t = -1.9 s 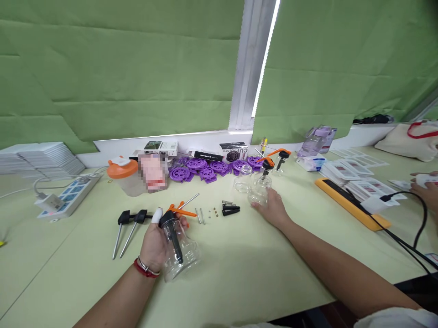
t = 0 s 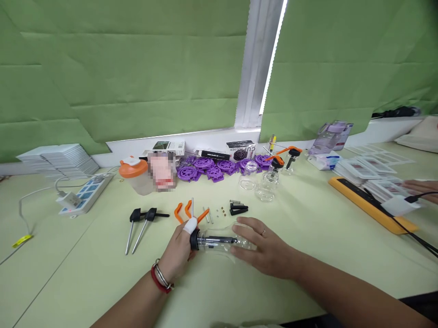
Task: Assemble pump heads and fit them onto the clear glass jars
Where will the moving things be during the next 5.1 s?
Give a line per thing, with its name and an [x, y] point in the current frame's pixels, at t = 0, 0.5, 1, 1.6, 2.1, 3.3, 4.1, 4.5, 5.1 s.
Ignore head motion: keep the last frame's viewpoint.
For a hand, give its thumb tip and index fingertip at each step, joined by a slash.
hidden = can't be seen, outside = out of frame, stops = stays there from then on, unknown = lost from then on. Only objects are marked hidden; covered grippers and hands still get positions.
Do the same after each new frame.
clear glass jar: [227, 242] [279, 219] [288, 206] stops
black pump head with metal spout: [194, 239] [191, 232] [196, 236] [202, 240] [215, 232] [208, 229] [207, 228] [207, 227] [205, 233]
orange pump lever: [203, 216] [195, 209] [200, 214] [206, 217] [217, 250] [215, 249] [215, 248] [214, 246] [212, 256]
black pump tube: [220, 241] [216, 228] [221, 230] [224, 237] [236, 230] [224, 228] [225, 227] [224, 225] [232, 231]
left hand: [196, 218]/[197, 237] [190, 214]/[194, 232] [196, 217]/[201, 231] [204, 222]/[208, 238] [213, 247]/[209, 220] [214, 233]/[212, 231] [213, 231]/[211, 230] [214, 230]/[211, 230] [213, 237]/[206, 231]
right hand: [241, 262]/[231, 233] [273, 228]/[283, 205] [283, 211]/[294, 200] [247, 246]/[234, 235] [244, 227]/[237, 234] [229, 231]/[223, 226] [228, 229]/[223, 224] [228, 228]/[222, 223] [233, 235]/[231, 233]

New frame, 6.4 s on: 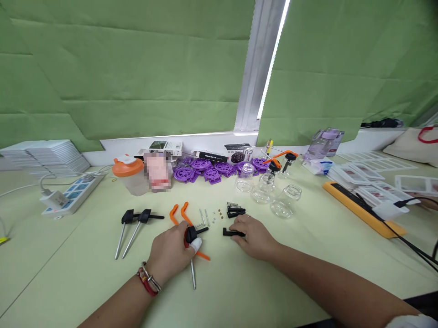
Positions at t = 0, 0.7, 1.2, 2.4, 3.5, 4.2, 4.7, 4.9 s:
black pump head with metal spout: [190, 235] [186, 233] [186, 233] hidden hidden [190, 232] [205, 244] [209, 245]
orange pump lever: [202, 255] [178, 238] [178, 238] [178, 238] [178, 238] [194, 249] [208, 241] [214, 238]
black pump tube: [233, 233] [238, 223] [242, 221] stops
small metal spring: hidden hidden [232, 224] [235, 203] stops
left hand: [197, 239]/[188, 238] [218, 229]/[220, 232] [220, 226]/[222, 232] [224, 203]/[226, 207] [225, 200]/[231, 199] [193, 228]/[180, 234] [199, 252]/[206, 229] [203, 253]/[213, 224]
right hand: [232, 236]/[228, 231] [240, 223]/[234, 222] [243, 222]/[237, 221] [240, 214]/[232, 207] [240, 214]/[237, 200] [242, 212]/[239, 201] [228, 227]/[219, 221] [211, 231]/[216, 242]

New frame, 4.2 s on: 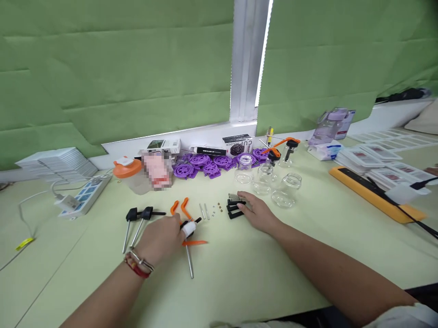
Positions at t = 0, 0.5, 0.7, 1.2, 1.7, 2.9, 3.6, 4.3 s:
black pump head with metal spout: [189, 226] [203, 238] [206, 239] [198, 244] [179, 220] [211, 208] [140, 193] [110, 220]
orange pump lever: [194, 242] [206, 235] [211, 231] [189, 242] [171, 243] [169, 211] [164, 216] [164, 216]
thin metal pin: hidden hidden hidden [206, 228] [202, 210] stops
left hand: [190, 222]/[179, 229] [197, 245]/[203, 223] [201, 246]/[209, 218] [188, 251]/[203, 234] [181, 225]/[184, 212] [167, 212]/[169, 206] [137, 209]/[140, 197] [111, 225]/[110, 226]
right hand: [240, 204]/[237, 193] [224, 220]/[216, 215] [207, 225]/[213, 235] [202, 215]/[210, 220] [206, 213]/[204, 216] [221, 214]/[232, 223] [240, 197]/[240, 192] [268, 157]/[274, 156]

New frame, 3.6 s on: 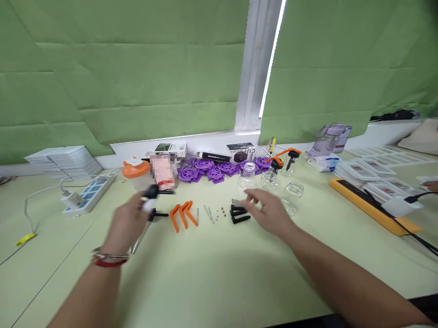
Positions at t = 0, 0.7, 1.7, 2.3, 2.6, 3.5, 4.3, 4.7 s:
black pump head with metal spout: [151, 192] [117, 219] stops
clear glass jar: [270, 179] [270, 179] [210, 274] [203, 289] [206, 287] [194, 272] [192, 265] [192, 267]
black pump head with orange lever: [276, 164] [276, 162] [211, 237] [199, 237] [200, 233] [192, 224] [185, 219] [185, 221]
black pump tube: hidden hidden hidden [202, 272] [205, 268] [194, 260] [190, 254] [191, 256]
tiny brass nozzle tip: hidden hidden hidden [231, 215] [228, 213] [227, 211] [224, 211] [221, 213]
left hand: [146, 208]/[149, 197] [117, 224]/[114, 225] [230, 265]/[223, 222] [197, 257]/[219, 232] [204, 246]/[219, 226] [190, 235]/[208, 221] [184, 229]/[202, 212] [184, 231]/[202, 215]
right hand: [247, 201]/[246, 197] [271, 165]/[277, 164] [219, 216]/[223, 231] [226, 204]/[235, 217] [226, 206]/[233, 217] [227, 205]/[229, 214] [230, 215]/[228, 221] [227, 217]/[226, 221]

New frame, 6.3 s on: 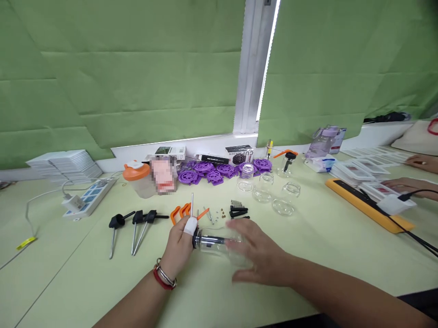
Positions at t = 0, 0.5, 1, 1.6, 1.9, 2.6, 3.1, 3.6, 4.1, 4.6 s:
clear glass jar: [226, 245] [230, 247] [290, 225] [275, 204] stops
black pump head with orange lever: [194, 238] [194, 238] [190, 234] [192, 235] [205, 247] [207, 234] [206, 230] stops
black pump tube: [218, 241] [219, 239] [215, 234] [217, 228] [224, 245] [225, 234] [221, 228] stops
left hand: [198, 220]/[199, 233] [196, 217]/[196, 232] [192, 214]/[194, 228] [195, 216]/[197, 228] [205, 227]/[207, 242] [214, 238]/[212, 234] [215, 233]/[209, 229] stops
right hand: [238, 276]/[225, 241] [243, 261]/[226, 261] [288, 237]/[296, 218] [267, 218]/[285, 192] [238, 250]/[221, 243] [228, 236]/[223, 227] [224, 231]/[219, 227] stops

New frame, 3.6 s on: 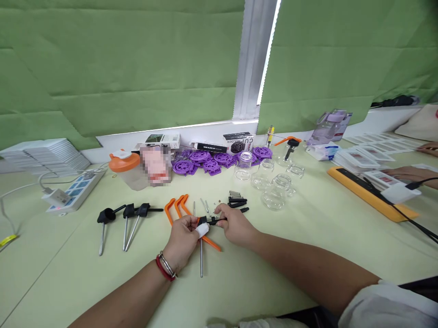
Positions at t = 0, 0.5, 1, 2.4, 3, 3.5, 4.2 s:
black pump head with orange lever: [202, 222] [202, 222] [201, 223] [198, 223] [190, 225] [193, 226] [207, 231]
black pump tube: [218, 220] [218, 219] [218, 220] [219, 220] [233, 224] [241, 222] [240, 219]
right hand: [220, 224]/[216, 218] [220, 223]/[217, 219] [219, 223]/[217, 218] [220, 222]/[220, 220] [230, 226]/[233, 228] [240, 224]/[241, 225] [240, 221]/[239, 220]

